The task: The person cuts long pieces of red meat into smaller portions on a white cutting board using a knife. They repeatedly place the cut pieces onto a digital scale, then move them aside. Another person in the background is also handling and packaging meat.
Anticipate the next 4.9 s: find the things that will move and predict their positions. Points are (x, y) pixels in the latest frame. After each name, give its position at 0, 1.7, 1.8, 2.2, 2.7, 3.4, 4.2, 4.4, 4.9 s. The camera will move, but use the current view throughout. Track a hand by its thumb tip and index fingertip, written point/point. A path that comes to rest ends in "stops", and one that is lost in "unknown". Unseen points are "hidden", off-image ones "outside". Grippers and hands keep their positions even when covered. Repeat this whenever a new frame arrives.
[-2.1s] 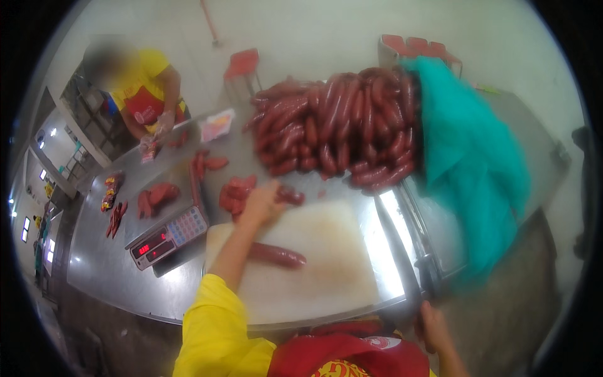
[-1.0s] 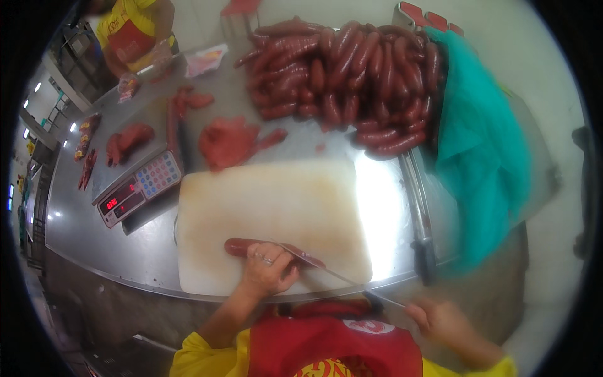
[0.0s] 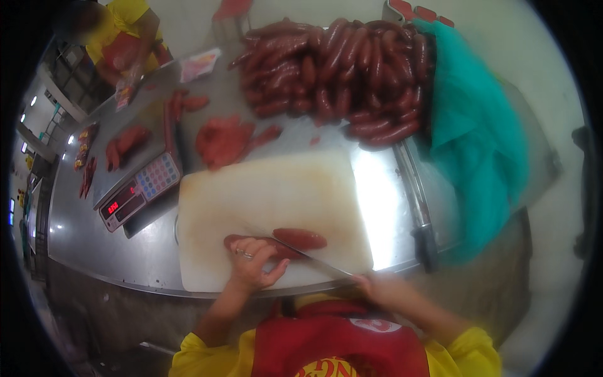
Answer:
long kitchen knife: (320, 263) (325, 285) (324, 287) (255, 247) (314, 283) (322, 274) (309, 229) (273, 176) (353, 190)
red sausage: (261, 246) (250, 251) (250, 251) (245, 247) (244, 249) (246, 241) (247, 178) (205, 123) hidden
left hand: (282, 260)/(274, 254) (256, 265)/(252, 257) (256, 264)/(252, 257) (254, 260)/(250, 254) (249, 260)/(243, 253) (238, 247)/(227, 240) (267, 177)/(229, 160) (218, 131)/(204, 123) (246, 61)/(240, 57)
right hand: (355, 278)/(368, 282) (376, 305)/(391, 308) (378, 308)/(394, 311) (291, 267)/(312, 274) (368, 306)/(386, 307) (375, 277)/(385, 292) (327, 228)/(342, 263) (291, 175)/(300, 214) (369, 230)/(352, 263)

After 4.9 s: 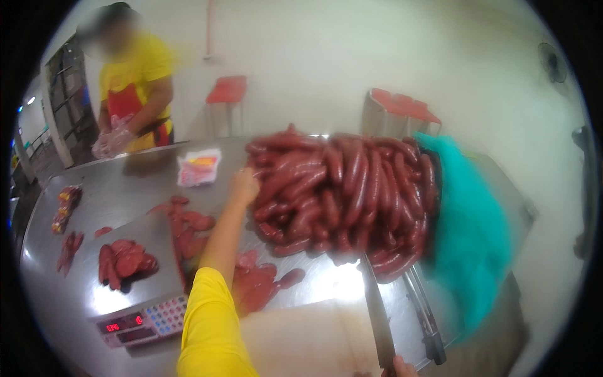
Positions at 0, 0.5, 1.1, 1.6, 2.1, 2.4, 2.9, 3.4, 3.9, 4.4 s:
long kitchen knife: (379, 325) (372, 320) (374, 329) (374, 324) (386, 325) (393, 332) (417, 321) (397, 328) (402, 321) (396, 333)
digital scale: (134, 281) (134, 281) (134, 281) (134, 281) (134, 281) (134, 281) (134, 281) (130, 287) (132, 278) (114, 291)
long red sausage: hidden hidden hidden hidden (258, 171) (247, 144) (302, 353) (283, 354) stops
left hand: (257, 181)/(250, 173) (269, 179)/(259, 187) (218, 240)/(206, 233) (244, 199)/(235, 196) (268, 179)/(258, 172) (243, 141)/(228, 132) (260, 374)/(244, 359) (210, 305)/(188, 285) (176, 250)/(165, 241) (145, 300)/(138, 280)
right hand: (398, 354)/outside (389, 356)/outside (391, 360)/outside (392, 358)/outside (397, 361)/outside (405, 365)/outside (429, 353)/(408, 373) (417, 358)/(400, 376) (416, 359)/outside (409, 367)/outside

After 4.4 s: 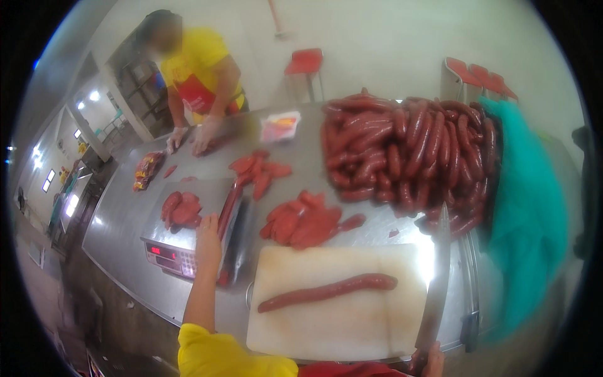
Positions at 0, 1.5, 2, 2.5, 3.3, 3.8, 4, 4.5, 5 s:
long kitchen knife: (436, 297) (420, 275) (423, 288) (428, 289) (428, 308) (442, 328) (447, 321) (431, 327) (397, 315)
long red sausage: (327, 291) (327, 291) (327, 291) (327, 291) (354, 312) (359, 318) (357, 317) (354, 317) (350, 315)
left hand: (216, 233)/(213, 215) (238, 283)/(227, 270) (230, 291)/(224, 274) (279, 252)/(269, 239) (371, 324)/(360, 306) (391, 326)/(394, 321) (389, 325)/(393, 322) (388, 326)/(390, 324) (385, 324)/(383, 321)
right hand: (437, 340)/(415, 356) (419, 326)/(403, 341) (427, 332)/(405, 349) (430, 339)/(407, 357) (445, 346)/(432, 359) (474, 338)/(484, 339) (475, 324)/(486, 324) (466, 332)/(477, 333) (433, 327)/(440, 330)

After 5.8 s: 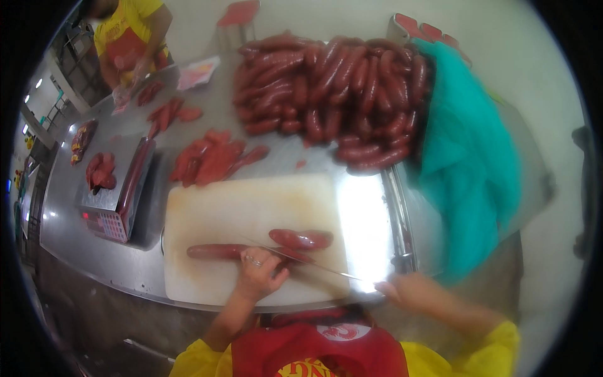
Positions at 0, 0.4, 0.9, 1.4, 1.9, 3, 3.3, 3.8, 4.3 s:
long kitchen knife: (330, 270) (264, 249) (285, 265) (310, 282) (303, 283) (233, 256) (285, 285) (265, 281) (228, 258)
long red sausage: (240, 253) (235, 255) (227, 255) (220, 256) (214, 257) (206, 255) (205, 256) (203, 255) (203, 251)
left hand: (285, 266)/(280, 261) (279, 268)/(275, 265) (265, 267)/(258, 262) (255, 268)/(249, 263) (242, 266)/(234, 262) (222, 266)/(217, 261) (221, 267)/(215, 262) (211, 266)/(204, 260) (206, 261)/(197, 254)
right hand: (374, 283)/(392, 291) (302, 265)/(320, 274) (315, 277)/(337, 286) (345, 298)/(369, 303) (340, 301)/(365, 303) (269, 276)/(294, 279) (319, 308)/(345, 309) (306, 306)/(332, 306) (255, 271)/(280, 283)

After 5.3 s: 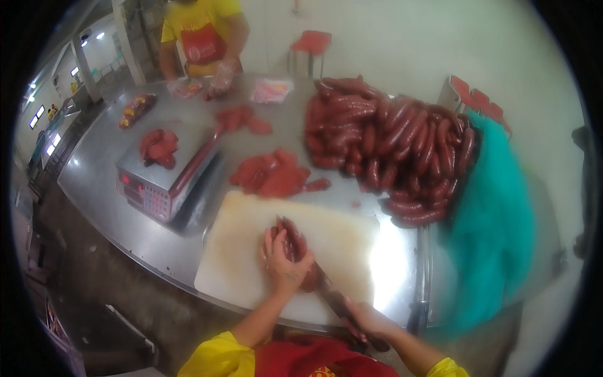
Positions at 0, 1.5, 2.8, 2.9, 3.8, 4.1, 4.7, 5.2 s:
long kitchen knife: (332, 294) (367, 238) (372, 288) (378, 286) (368, 305) (321, 275) (308, 268) (317, 281)
long red sausage: hidden (299, 127) (295, 257) (296, 256) (286, 267) (282, 265) (273, 261) (267, 258)
left hand: (309, 251)/(283, 229) (303, 127)/(302, 127) (329, 290)/(326, 284) (330, 288)/(327, 281) (320, 290)/(319, 286) (322, 288)/(321, 285) (315, 286)/(316, 283) (305, 284)/(303, 278)
right hand: (345, 296)/(349, 325) (366, 282)/(349, 300) (409, 306)/(418, 314) (413, 304)/(421, 313) (408, 320)/(420, 326) (358, 297)/(369, 303) (345, 290)/(355, 301) (344, 299)/(356, 310)

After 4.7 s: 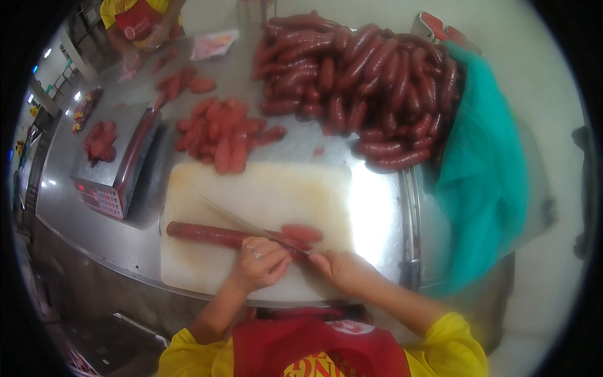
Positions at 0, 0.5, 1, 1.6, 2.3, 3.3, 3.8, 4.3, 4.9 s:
long kitchen knife: (273, 238) (287, 250) (304, 268) (292, 268) (245, 244) (270, 271) (225, 239) (283, 273) (218, 248)
long red sausage: (231, 238) (224, 235) (217, 235) (207, 234) (197, 230) (186, 229) (189, 231) (206, 243) (198, 243)
left hand: (284, 258)/(283, 256) (272, 257)/(268, 252) (263, 257)/(258, 252) (251, 253)/(243, 246) (235, 249)/(228, 244) (205, 243)/(197, 237) (192, 236)/(178, 223) (208, 252)/(202, 245) (208, 255)/(203, 248)
right hand: (319, 259)/(335, 267) (320, 270)/(337, 277) (339, 289)/(358, 297) (319, 288)/(340, 295) (280, 270)/(300, 276) (306, 297)/(332, 302) (257, 259)/(281, 274) (322, 296)/(341, 303) (243, 266)/(268, 275)

